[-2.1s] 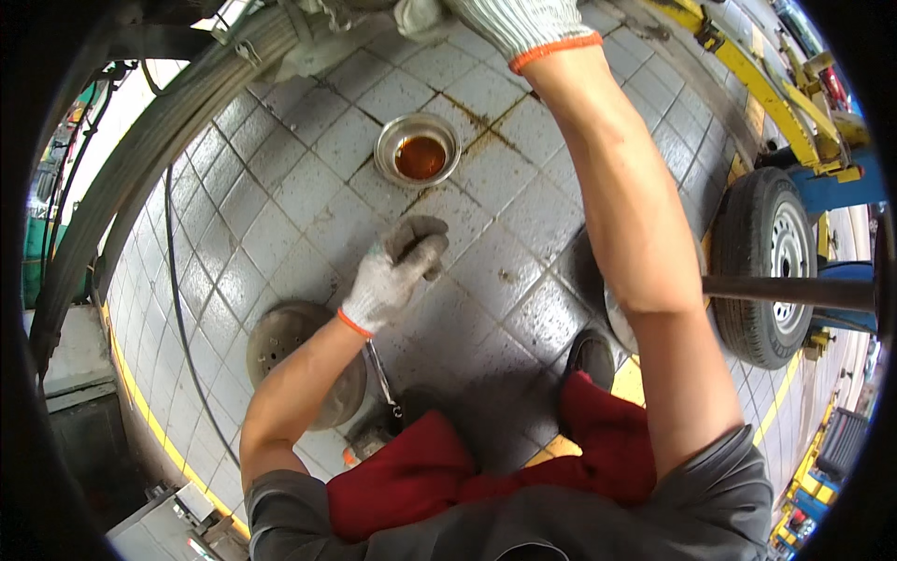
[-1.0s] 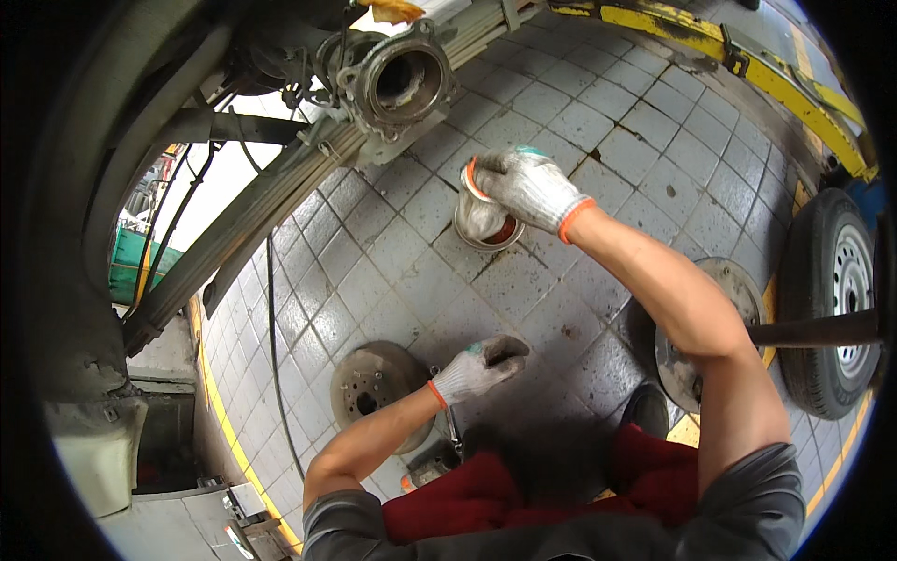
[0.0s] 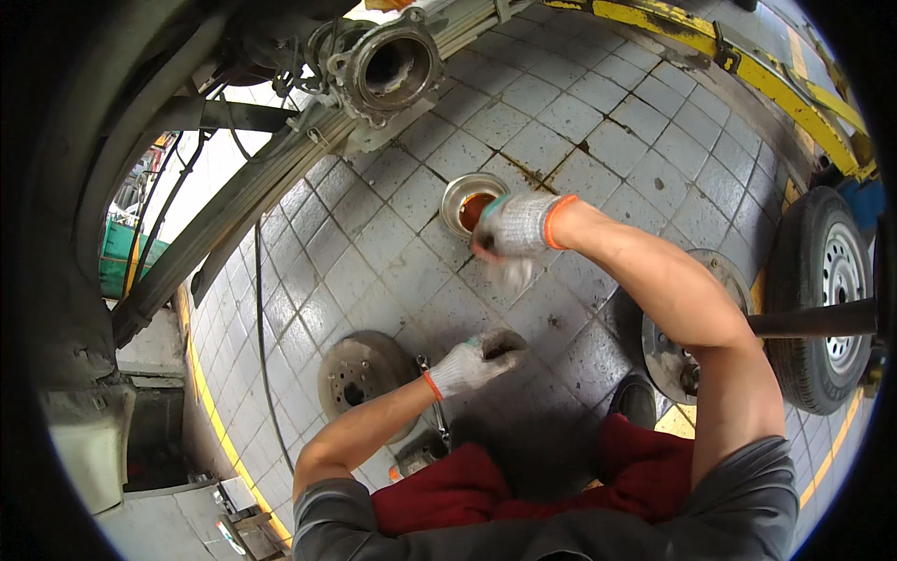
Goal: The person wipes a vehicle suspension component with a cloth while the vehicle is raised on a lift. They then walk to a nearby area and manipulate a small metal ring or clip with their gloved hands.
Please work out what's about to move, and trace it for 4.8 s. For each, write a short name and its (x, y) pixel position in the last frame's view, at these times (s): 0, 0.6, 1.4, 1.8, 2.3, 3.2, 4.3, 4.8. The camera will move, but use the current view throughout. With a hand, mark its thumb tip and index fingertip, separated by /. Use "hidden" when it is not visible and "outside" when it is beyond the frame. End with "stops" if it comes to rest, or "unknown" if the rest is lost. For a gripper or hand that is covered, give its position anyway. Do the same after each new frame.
dirty white work glove rag with orange cuff: (510, 272) (428, 125) (494, 313) (488, 135) (428, 61) (451, 22) (404, 29) (536, 96)
left hand: (516, 358)/(522, 348) (505, 364)/(509, 355) (520, 376)/(526, 364) (527, 376)/(533, 363) (521, 370)/(526, 356) (523, 362)/(529, 348) stops
right hand: (483, 239)/(494, 241) (426, 92)/(443, 92) (465, 299)/(476, 291) (499, 105)/(505, 111) (431, 56)/(441, 53) (462, 18)/(466, 4) (421, 18)/outside (521, 72)/(530, 72)

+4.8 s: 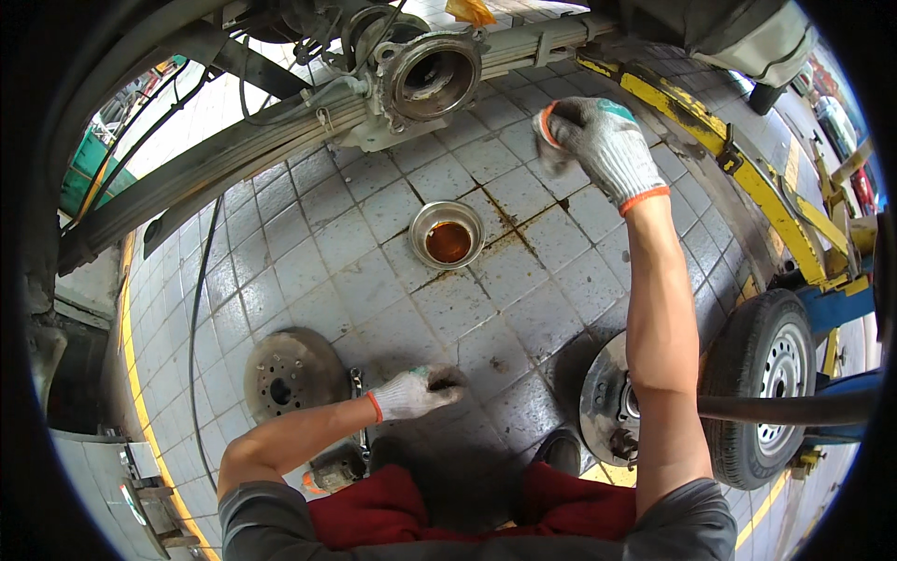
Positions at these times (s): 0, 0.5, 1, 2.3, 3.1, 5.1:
dirty white work glove rag with orange cuff: (552, 146) (476, 54) (442, 39) (596, 139) (471, 37) (526, 97)
right hand: (548, 119)/(554, 121) (477, 44)/(493, 18) (448, 44)/outside (600, 104)/(608, 112) (482, 41)/(468, 6) (568, 68)/(566, 64)

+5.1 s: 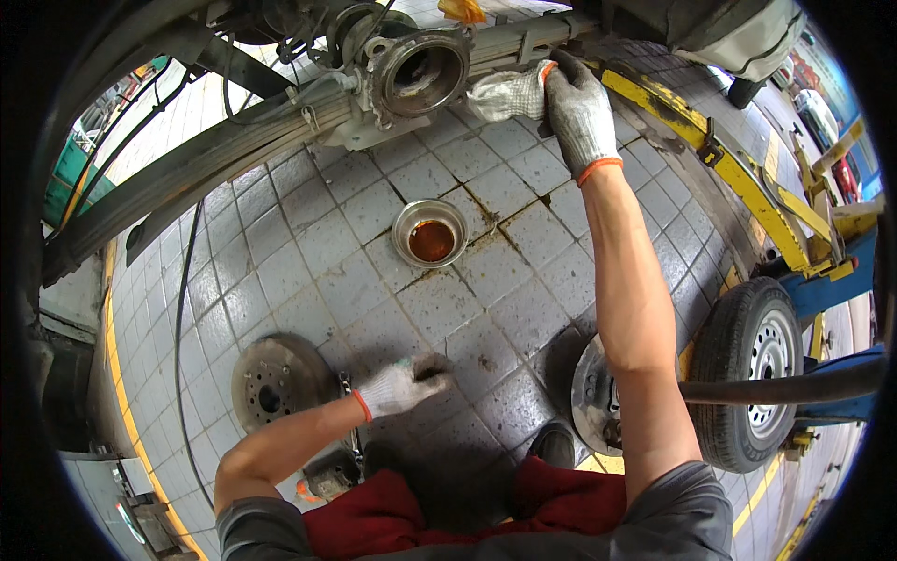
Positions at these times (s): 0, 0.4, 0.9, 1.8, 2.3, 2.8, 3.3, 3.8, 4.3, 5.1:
dirty white work glove rag with orange cuff: (507, 95) (494, 138) (485, 144) (465, 81) (347, 167) (422, 209) (455, 161) (458, 159) (481, 164) (450, 97)
left hand: (447, 380)/(451, 369) (497, 190)/(459, 130) (477, 131)/(487, 136) (438, 106)/(458, 109) (341, 181)/(366, 178) (397, 204)/(399, 194) (423, 155)/(430, 141) (444, 164)/(430, 130) (467, 167)/(457, 157) (430, 66)/(422, 61)
right hand: (550, 66)/(547, 62) (539, 106)/(529, 122) (510, 124)/(507, 87) (468, 79)/(500, 46) (366, 174)/(396, 140) (450, 185)/(450, 161) (515, 107)/(518, 85) (492, 157)/(501, 108) (501, 124)/(501, 119) (499, 126)/(483, 67)

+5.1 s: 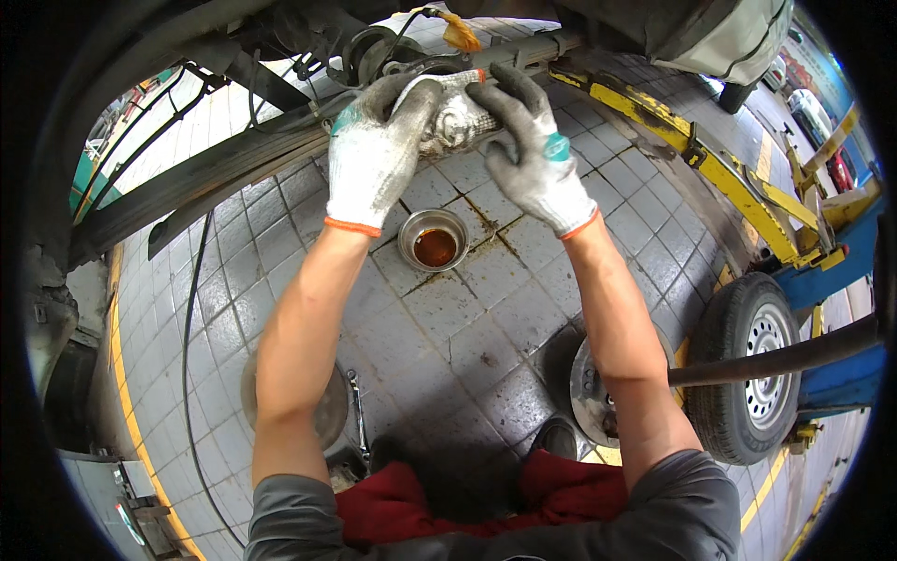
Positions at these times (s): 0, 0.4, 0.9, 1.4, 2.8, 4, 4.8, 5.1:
dirty white work glove rag with orange cuff: (451, 112) (467, 97) (448, 89) (423, 97) (385, 126) (372, 166) (409, 260) (395, 218)
left hand: (435, 86)/(427, 81) (462, 93)/(446, 75) (415, 79)/(411, 74) (381, 100)/(387, 94) (330, 156)/(353, 148) (337, 181)/(354, 184) (391, 242)/(395, 242) (372, 210)/(382, 193)
right hand: (494, 137)/(478, 86) (478, 105)/(483, 68) (462, 94)/(467, 58) (455, 104)/(458, 56) (412, 125)/(410, 77) (411, 166)/(401, 117) (426, 270)/(428, 242) (422, 224)/(422, 195)

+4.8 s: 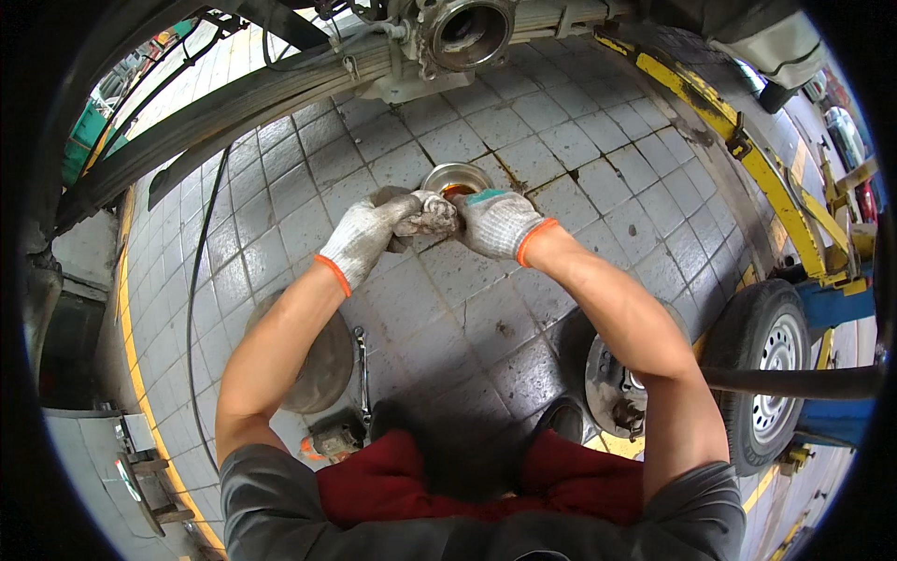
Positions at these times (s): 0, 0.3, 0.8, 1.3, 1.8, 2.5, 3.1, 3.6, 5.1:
dirty white work glove rag with orange cuff: (432, 216) (419, 167) (403, 116) (395, 95) (393, 99) (491, 71) (437, 314) stops
left hand: (412, 194)/(417, 195) (395, 159)/(407, 141) (411, 105)/(380, 76) (415, 65)/(377, 37) (422, 67)/(371, 51) (493, 69)/(485, 79) (428, 308)/(428, 281) (392, 100)/(373, 90) (401, 100)/(378, 93)
right hand: (449, 228)/(452, 198) (450, 176)/(451, 146) (439, 89)/(425, 89) (424, 71)/(401, 87) (426, 73)/(411, 86) (520, 28)/(511, 38) (481, 158)/(480, 161) (501, 48)/(530, 10) (499, 218)/(506, 209)

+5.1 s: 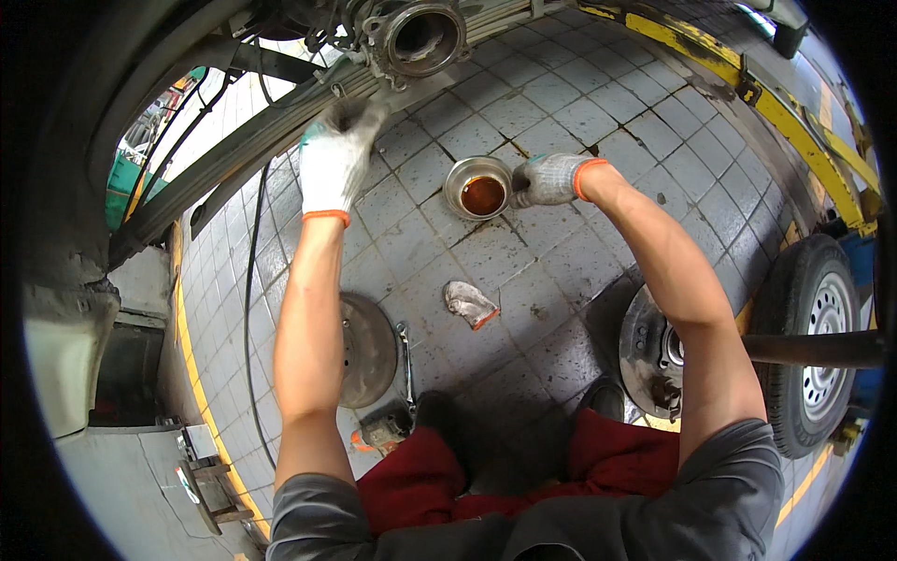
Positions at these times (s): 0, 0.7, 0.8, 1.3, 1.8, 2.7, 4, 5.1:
left hand: (390, 110)/(374, 107) (393, 77)/(373, 70) (391, 97)/(372, 89) (348, 137)/(334, 118) (381, 40)/(343, 13) (335, 209)/(324, 180) (371, 255)/(369, 227) (361, 270)/(366, 241)
right hand: (515, 203)/(525, 194) (521, 208)/(531, 193) (522, 207)/(533, 193) (529, 200)/(535, 190) (534, 202)/(544, 192) (521, 77)/(532, 51) (449, 0)/outside (592, 7)/outside

